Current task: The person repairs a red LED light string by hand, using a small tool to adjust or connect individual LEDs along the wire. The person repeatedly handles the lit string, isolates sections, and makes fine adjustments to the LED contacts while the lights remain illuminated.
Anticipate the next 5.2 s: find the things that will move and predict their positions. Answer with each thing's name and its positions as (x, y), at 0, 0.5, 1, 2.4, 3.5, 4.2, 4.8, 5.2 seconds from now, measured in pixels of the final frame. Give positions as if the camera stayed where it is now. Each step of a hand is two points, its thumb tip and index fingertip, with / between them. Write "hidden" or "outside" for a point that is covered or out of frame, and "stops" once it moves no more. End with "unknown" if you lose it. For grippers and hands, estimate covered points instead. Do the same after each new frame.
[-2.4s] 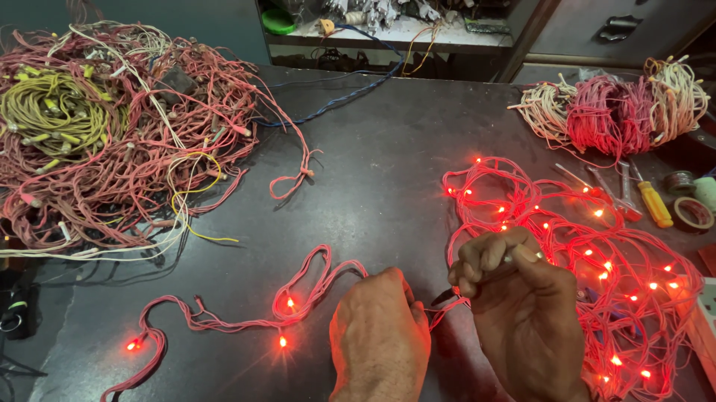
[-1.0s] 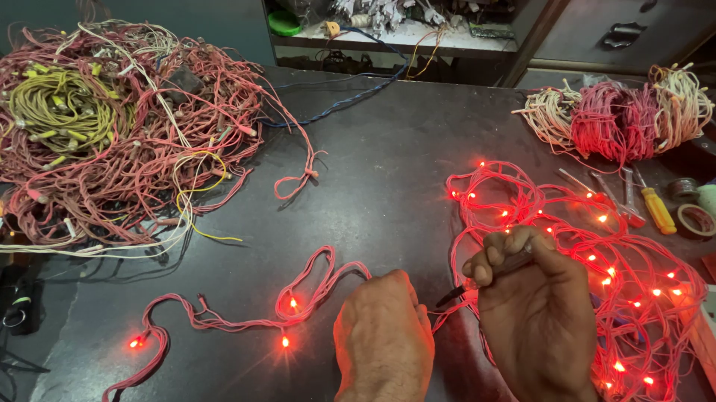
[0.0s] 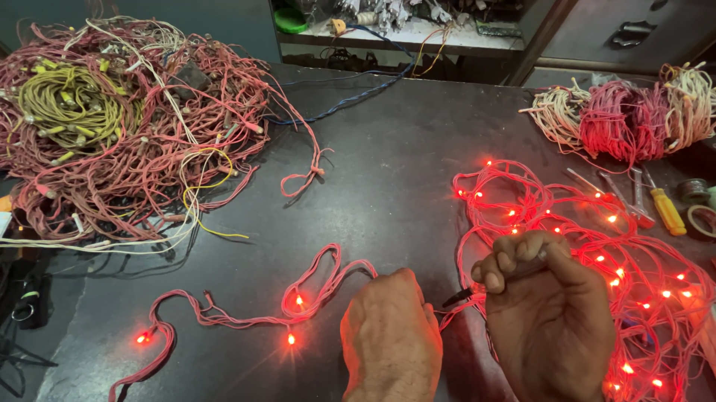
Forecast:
right hand: (569, 250)/(535, 260) (571, 253)/(534, 269) (568, 254)/(532, 267) (559, 250)/(522, 259) (560, 263)/(521, 277) (550, 266)/(517, 272) (566, 262)/(530, 268) (566, 262)/(529, 272)

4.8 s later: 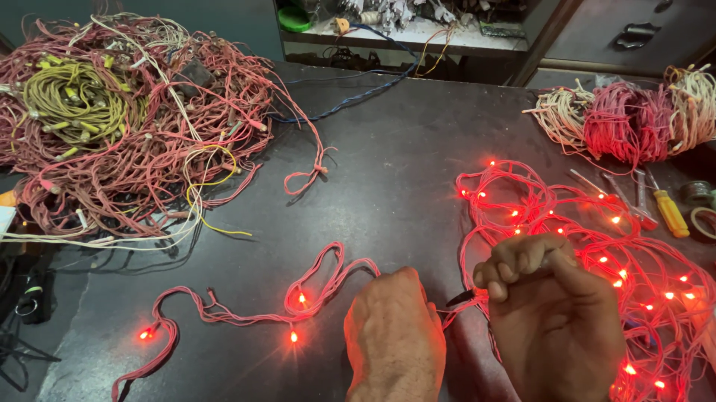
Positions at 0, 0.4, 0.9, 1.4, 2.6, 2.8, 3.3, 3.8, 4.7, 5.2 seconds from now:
lit red LED light string: (540, 223) (541, 223) (540, 223) (542, 223) (553, 224) (553, 225) (570, 222) (579, 221) (550, 225) (547, 225)
small black-tipped tester screwdriver: (471, 294) (472, 295) (472, 294) (470, 294) (576, 273) (547, 282) (599, 267) (641, 288) (506, 288) (492, 294)
left hand: (427, 309)/(414, 299) (429, 307)/(415, 298) (429, 308)/(414, 299) (429, 307)/(415, 298) (417, 293)/(411, 280) (407, 313)/(414, 298) (460, 293)/(460, 283) (383, 272)/(385, 256) (244, 285)/(229, 264) (242, 289)/(219, 264)
right hand: (573, 261)/(536, 267) (572, 262)/(535, 272) (573, 261)/(532, 273) (564, 256)/(526, 264) outside/(690, 261) outside/(663, 277) outside outside (489, 299)/(495, 274) (476, 299)/(479, 271)

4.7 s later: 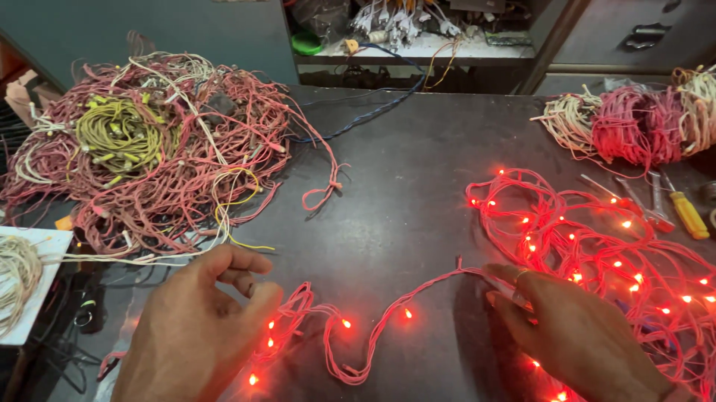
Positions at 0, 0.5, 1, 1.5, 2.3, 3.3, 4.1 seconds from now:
small black-tipped tester screwdriver: (512, 294) (500, 299) (487, 330) (488, 324) (531, 313) (478, 301) (475, 300)
left hand: (271, 295)/(257, 277) (270, 299)/(249, 277) (405, 314)/(406, 296) (433, 319)/(437, 308) (423, 313)/(425, 309) (430, 307)/(424, 302) (436, 308)/(423, 309)
right hand: (496, 304)/(502, 280) (484, 305)/(487, 277) (476, 336)/(467, 320) (473, 331)/(461, 313) (595, 261)/(553, 269) (574, 282)/(538, 294) (571, 278)/(535, 289)

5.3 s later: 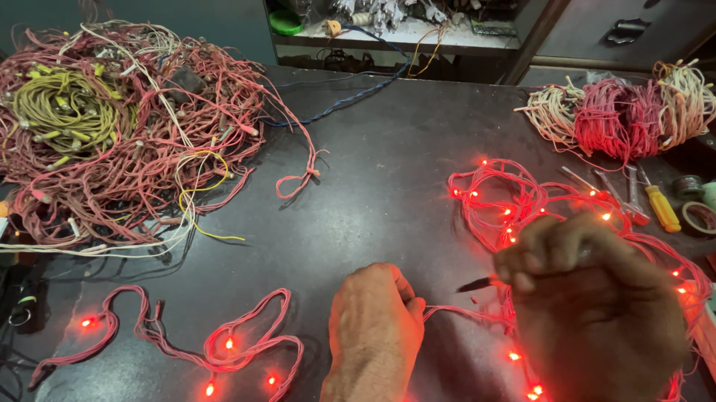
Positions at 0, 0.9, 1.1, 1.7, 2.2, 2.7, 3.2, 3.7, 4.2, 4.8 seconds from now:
small black-tipped tester screwdriver: (490, 281) (475, 311) (489, 309) (514, 287) (444, 353) (443, 337) (448, 335) (438, 322) (451, 317) (456, 320)
left hand: (417, 304)/(403, 306) (388, 302)/(380, 304) (372, 306)/(364, 306) (374, 338)/(366, 319) (356, 398)/(360, 355) (354, 357)/(351, 336) (335, 335)/(315, 324) (324, 348)/(330, 325) (377, 356)/(362, 337) (392, 311)/(386, 312)
right hand: (609, 247)/(571, 270) (449, 316)/(452, 305) (460, 306)/(461, 298) (475, 297)/(481, 274) (422, 371)/(405, 352) (426, 349)/(427, 333) (433, 341)/(412, 313) (415, 324)/(425, 316) (427, 319)/(427, 303) (418, 326)/(417, 303)

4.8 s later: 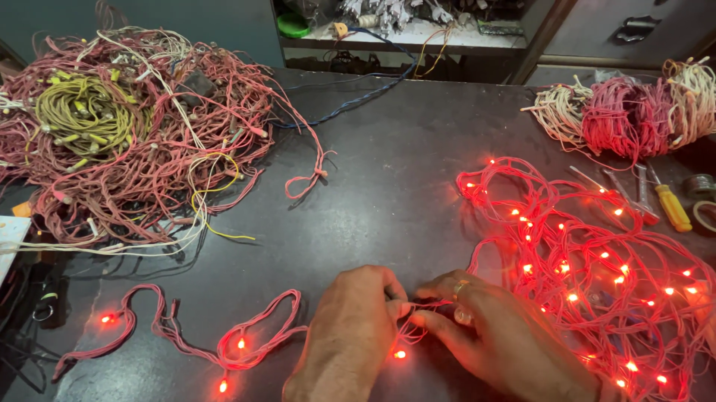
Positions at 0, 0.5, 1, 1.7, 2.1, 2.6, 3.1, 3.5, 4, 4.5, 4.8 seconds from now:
small black-tipped tester screwdriver: (463, 317) (475, 316) (493, 302) (457, 317) (451, 316) (451, 310) stops
left hand: (401, 308)/(394, 309) (394, 314)/(390, 316) (384, 318)/(392, 318) (389, 319)/(391, 316) (389, 322)/(395, 318) (390, 320)/(390, 320) (390, 323)/(393, 321) (393, 324)/(392, 321) (395, 324)/(395, 320) (407, 314)/(396, 308) (408, 318)/(397, 309)
right hand: (426, 323)/(425, 300) (446, 327)/(445, 312) (460, 307)/(462, 294) (561, 286)/(519, 303) (547, 286)/(503, 301) (550, 282)/(509, 302) (546, 281)/(506, 298) (542, 276)/(504, 294) (522, 272)/(486, 286) (523, 274)/(490, 288) (530, 279)/(495, 292)

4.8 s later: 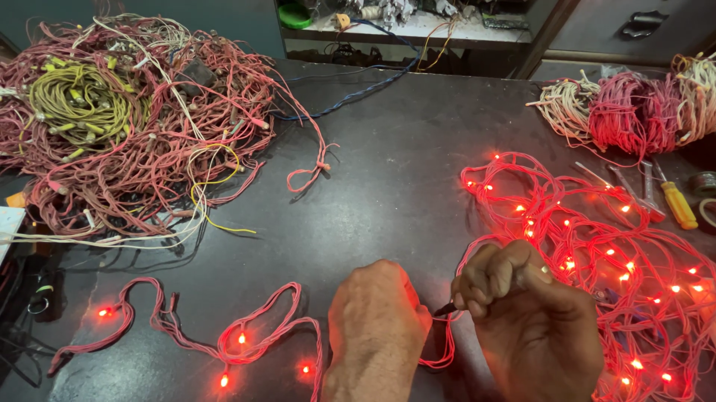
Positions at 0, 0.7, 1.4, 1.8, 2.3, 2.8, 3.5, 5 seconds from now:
right hand: (543, 275)/(507, 288) (547, 276)/(509, 292) (545, 282)/(506, 292) (548, 278)/(514, 294) (546, 281)/(511, 295) (545, 281)/(509, 295) (544, 282)/(509, 296) (558, 267)/(522, 278)

